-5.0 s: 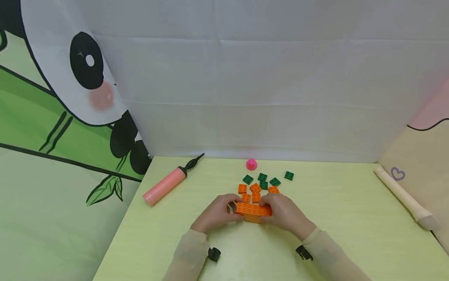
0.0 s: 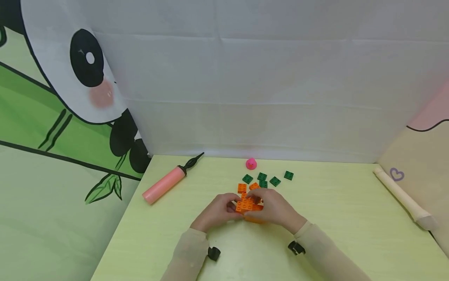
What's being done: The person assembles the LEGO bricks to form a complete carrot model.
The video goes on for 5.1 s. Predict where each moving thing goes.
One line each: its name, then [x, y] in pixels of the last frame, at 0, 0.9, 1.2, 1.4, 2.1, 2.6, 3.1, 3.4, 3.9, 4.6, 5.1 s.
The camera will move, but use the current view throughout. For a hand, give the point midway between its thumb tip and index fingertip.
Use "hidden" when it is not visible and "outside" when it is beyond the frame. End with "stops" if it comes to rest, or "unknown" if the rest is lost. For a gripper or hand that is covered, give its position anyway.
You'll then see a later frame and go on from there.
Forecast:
small orange LEGO brick: [254, 186] [255, 188] [256, 188] [259, 186] [264, 188] [261, 200] [260, 200] [260, 201] [260, 201] [261, 201] hidden
right hand: [239, 204] [249, 186] [250, 187] [253, 186] [257, 190] [254, 201] [251, 203] [251, 203] [250, 204] [250, 204] [253, 189]

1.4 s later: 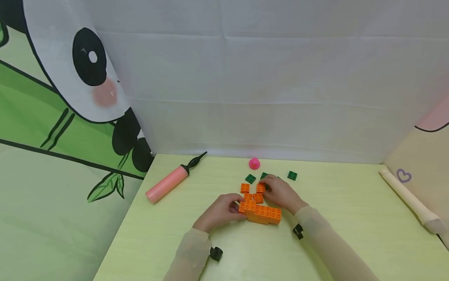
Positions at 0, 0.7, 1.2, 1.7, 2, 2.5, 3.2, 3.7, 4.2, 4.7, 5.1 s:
small orange LEGO brick: [261, 188] [266, 190] [263, 203] [262, 203] [262, 204] [261, 204] [262, 204] hidden hidden hidden hidden
small orange LEGO brick: [259, 198] [259, 198] [259, 198] [259, 198] [259, 198] [259, 198] [259, 198] [259, 198] [260, 194] [264, 190] [274, 184]
right hand: [255, 188] [259, 192] [255, 203] [252, 205] [253, 205] [252, 206] [252, 206] [255, 191] [254, 194] [254, 192] [264, 188]

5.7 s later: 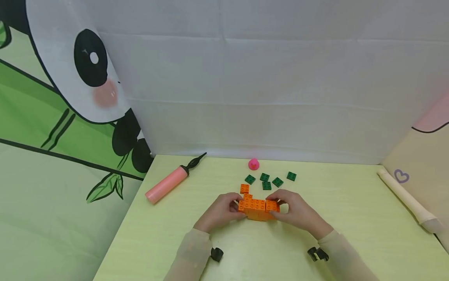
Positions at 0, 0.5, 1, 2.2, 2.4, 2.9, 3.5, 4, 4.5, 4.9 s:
left hand: [239, 209] [239, 209] [239, 209] [239, 210] [239, 209] [239, 210] [238, 212] [233, 211] [240, 197] [241, 198]

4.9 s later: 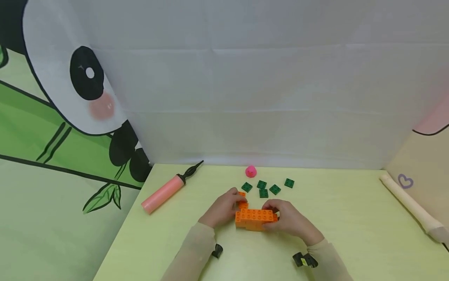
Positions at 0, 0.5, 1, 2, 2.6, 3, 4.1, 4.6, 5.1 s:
left hand: [237, 206] [235, 201] [243, 207] [245, 213] [247, 209] [247, 209] [245, 206] [246, 208] [243, 212]

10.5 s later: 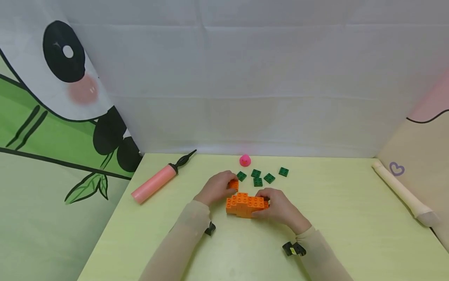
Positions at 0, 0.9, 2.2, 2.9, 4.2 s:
small orange LEGO brick: [234, 184] [253, 189] [250, 205] [250, 204] hidden
left hand: [231, 185] [249, 190] [246, 206] [246, 207] [234, 181]

